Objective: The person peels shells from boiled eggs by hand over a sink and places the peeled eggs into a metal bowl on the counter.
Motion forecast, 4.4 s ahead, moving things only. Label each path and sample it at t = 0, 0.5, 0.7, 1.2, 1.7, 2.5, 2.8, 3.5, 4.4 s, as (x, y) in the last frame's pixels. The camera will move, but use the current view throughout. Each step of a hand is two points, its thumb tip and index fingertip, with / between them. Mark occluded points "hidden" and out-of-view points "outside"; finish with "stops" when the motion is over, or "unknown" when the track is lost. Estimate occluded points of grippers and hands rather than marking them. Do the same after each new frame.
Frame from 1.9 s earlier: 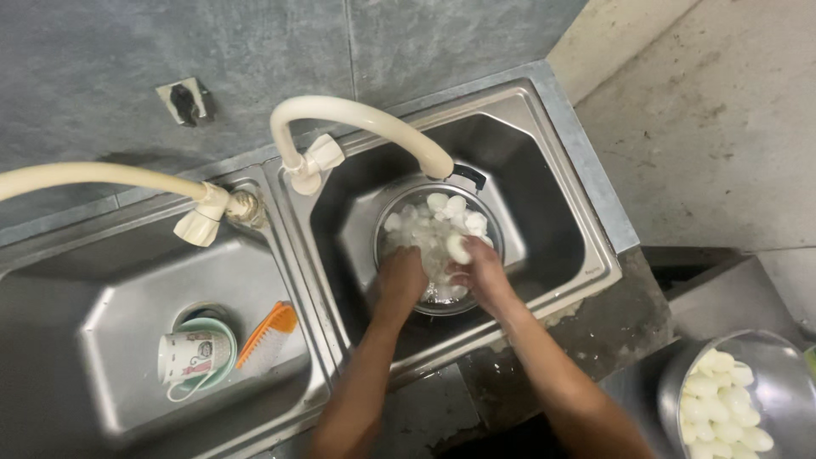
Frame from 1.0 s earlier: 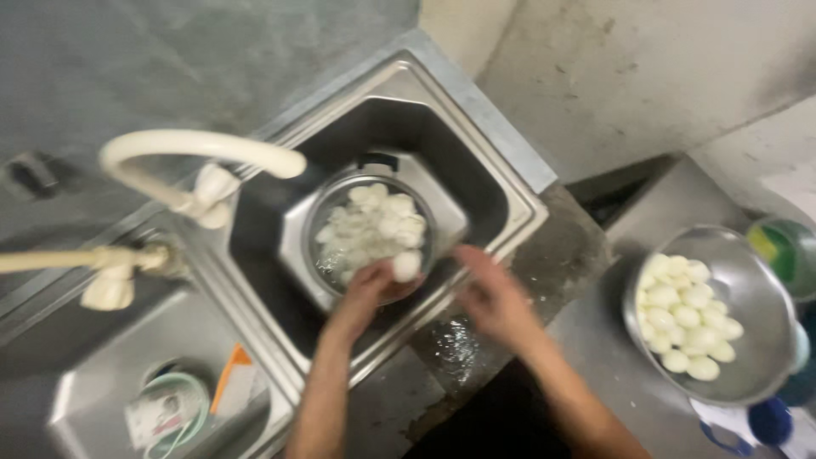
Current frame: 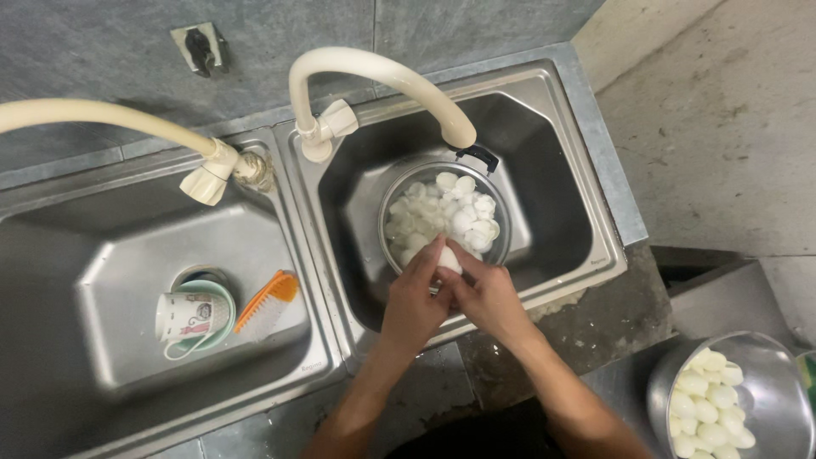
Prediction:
white boiled egg: (447, 260) (451, 265) (449, 269) (443, 264) (420, 258) (422, 264) (418, 263) (421, 267) (415, 261)
left hand: (454, 279)/(441, 234) (463, 283)/(445, 239) (463, 285)/(447, 240) (453, 286)/(437, 241) (435, 273)/(415, 235) (438, 283)/(416, 241) (435, 278)/(412, 244) (435, 284)/(414, 246) (388, 255)/(408, 245)
right hand: (442, 273)/(444, 238) (456, 267)/(450, 248) (461, 259)/(450, 251) (459, 247)/(457, 248) (444, 267)/(442, 252) (448, 250)/(448, 245) (441, 275)/(436, 258) (445, 266)/(446, 259) (434, 272)/(434, 268)

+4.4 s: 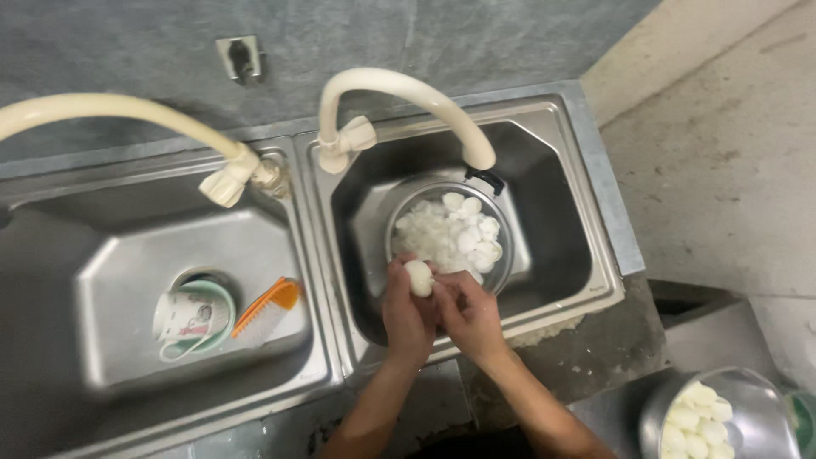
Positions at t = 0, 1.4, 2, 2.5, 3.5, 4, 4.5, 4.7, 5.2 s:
white boiled egg: (418, 277) (439, 303) (440, 307) (408, 233) (459, 251) (462, 257) (437, 269) (423, 273) (441, 292)
left hand: (393, 269)/(413, 261) (411, 268)/(442, 285) (410, 265)/(445, 292) (418, 234)/(413, 223) (447, 243)/(455, 236) (461, 254)/(458, 248) (418, 252)/(444, 257) (406, 256)/(430, 261) (412, 249)/(444, 277)
right hand: (437, 289)/(436, 285) (449, 327)/(444, 278) (463, 291)/(455, 281) (450, 258)/(450, 249) (464, 262)/(464, 236) (478, 260)/(478, 244) (481, 256)/(475, 251) (449, 274)/(450, 255) (459, 281)/(447, 273)

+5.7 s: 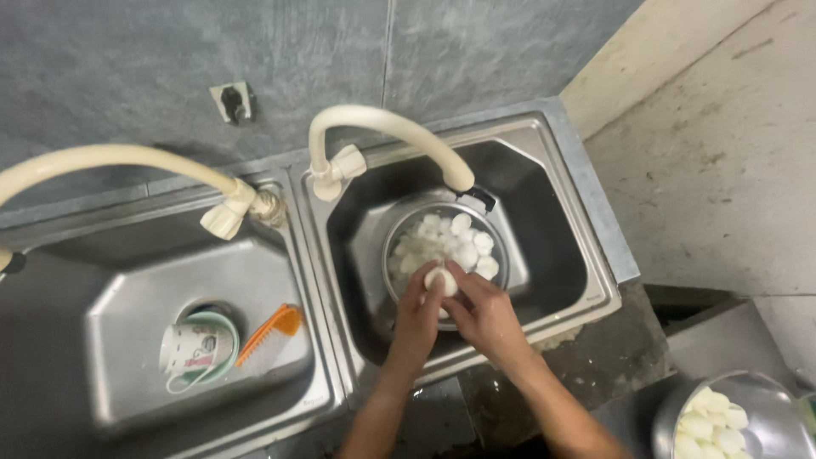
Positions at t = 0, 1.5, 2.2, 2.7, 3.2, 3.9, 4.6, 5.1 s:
white boiled egg: (441, 282) (413, 292) hidden hidden hidden hidden hidden hidden
white boiled egg: hidden hidden hidden (417, 305) (439, 295) (447, 311) (437, 314) (392, 304)
left hand: (430, 279)/(437, 267) (405, 280)/(427, 284) (436, 269)/(426, 247) (425, 308)/(416, 293) (419, 287)/(420, 295) (449, 334)/(440, 288) (446, 337)/(435, 290) (371, 287)/(396, 281)
right hand: (444, 301)/(446, 261) (450, 298)/(448, 266) (449, 302)/(453, 288) (680, 413)/(676, 403) (442, 316)/(449, 279) (437, 326)/(444, 289) (449, 313)/(442, 297) (421, 295)/(430, 290)

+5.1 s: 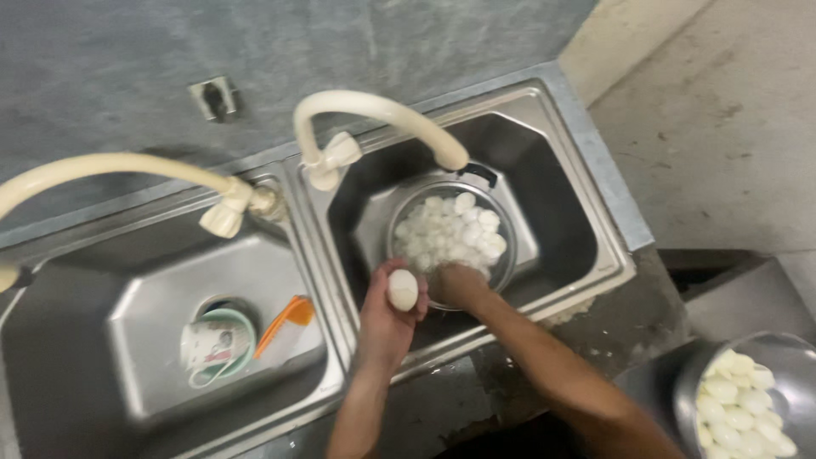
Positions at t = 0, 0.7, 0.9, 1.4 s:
white boiled egg: (403, 289) (410, 293) (417, 287) (419, 293)
left hand: (380, 276)/(404, 266) (373, 266)/(412, 271) (382, 273)/(417, 263) (380, 269)/(422, 275)
right hand: (434, 274)/(443, 268) (460, 275)/(455, 251) (437, 301)/(438, 253) (451, 303)/(435, 280)

